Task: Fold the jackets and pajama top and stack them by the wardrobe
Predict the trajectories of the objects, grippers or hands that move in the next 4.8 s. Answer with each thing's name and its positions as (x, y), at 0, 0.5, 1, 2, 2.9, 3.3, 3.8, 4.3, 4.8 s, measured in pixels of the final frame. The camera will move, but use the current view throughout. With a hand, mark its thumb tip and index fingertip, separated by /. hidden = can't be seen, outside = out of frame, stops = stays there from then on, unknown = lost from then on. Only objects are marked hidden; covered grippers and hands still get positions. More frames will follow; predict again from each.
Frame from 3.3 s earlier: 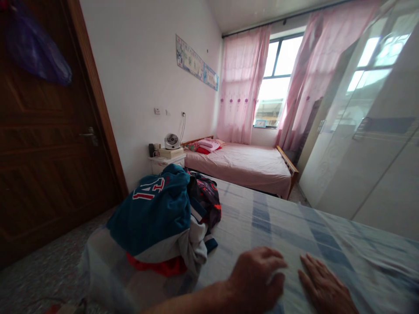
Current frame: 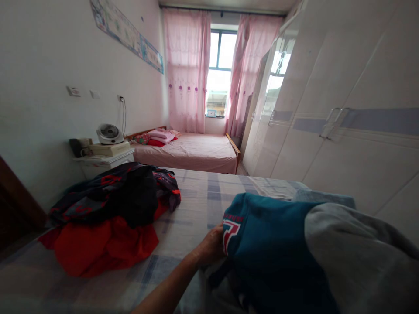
teal and grey varsity jacket: (295, 257) (258, 229) (238, 214) (235, 217) (250, 216) (230, 226) (230, 220) (228, 208) (224, 220)

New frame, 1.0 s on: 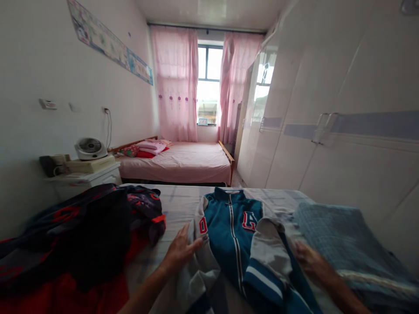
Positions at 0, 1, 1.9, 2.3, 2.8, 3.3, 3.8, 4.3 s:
teal and grey varsity jacket: (236, 244) (232, 249) (249, 260) (226, 264) (225, 259) (222, 240) (219, 253) (234, 265)
left hand: (201, 235)/(192, 220) (206, 244)/(201, 243) (195, 209)/(191, 198) (191, 223)/(185, 222) (199, 214)/(197, 215) (189, 183)/(187, 175) (164, 291)/(164, 271) (184, 311)/(188, 278)
right hand: (296, 239)/(290, 241) (301, 295)/(298, 284) (314, 237)/(298, 230) (284, 235)/(285, 234) (262, 219)/(261, 221) (268, 187)/(269, 183) (281, 272)/(282, 263) (312, 261)/(302, 248)

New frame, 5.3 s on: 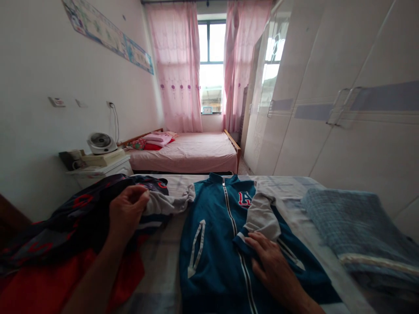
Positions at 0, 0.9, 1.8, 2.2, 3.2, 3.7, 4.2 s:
teal and grey varsity jacket: (232, 240) (235, 241) (232, 235) (232, 233) (234, 233) (230, 230) (232, 226)
left hand: (149, 192)/(147, 192) (196, 227)/(200, 220) (183, 207)/(189, 201) (193, 196)/(200, 189) (214, 201)/(216, 197) (193, 210)/(198, 203) (226, 208)/(230, 225)
right hand: (257, 259)/(244, 239) (233, 280)/(237, 254) unknown

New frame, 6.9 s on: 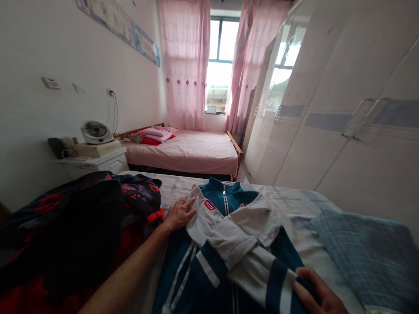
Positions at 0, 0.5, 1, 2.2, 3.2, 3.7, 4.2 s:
teal and grey varsity jacket: (229, 249) (229, 244) (229, 243) (232, 236) (226, 237) (230, 245) outside
left hand: (195, 207)/(193, 199) (189, 198)/(187, 196) (210, 211)/(210, 207) (239, 242)/(246, 227) (224, 248)/(228, 230) (225, 244)/(229, 231) (159, 307)/(164, 297)

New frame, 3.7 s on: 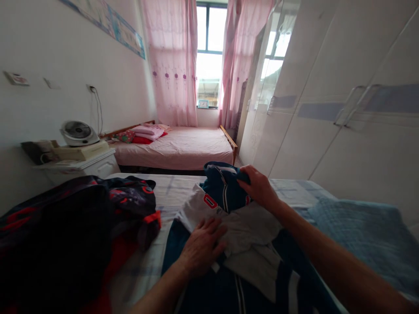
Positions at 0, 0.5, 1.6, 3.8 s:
teal and grey varsity jacket: (232, 244) outside outside (300, 312)
left hand: (227, 244)/(230, 229) outside/(166, 309) (163, 313)/(169, 312) (263, 267)/(248, 241)
right hand: (240, 180)/(239, 174) outside (295, 280)/(288, 243) outside

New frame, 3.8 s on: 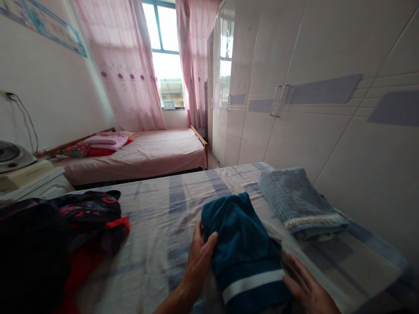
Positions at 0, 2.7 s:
teal and grey varsity jacket: (244, 251) (268, 188)
left hand: (215, 229)/(207, 216) (190, 312)/(198, 286)
right hand: (284, 268)/(285, 252) (232, 232)/(230, 223)

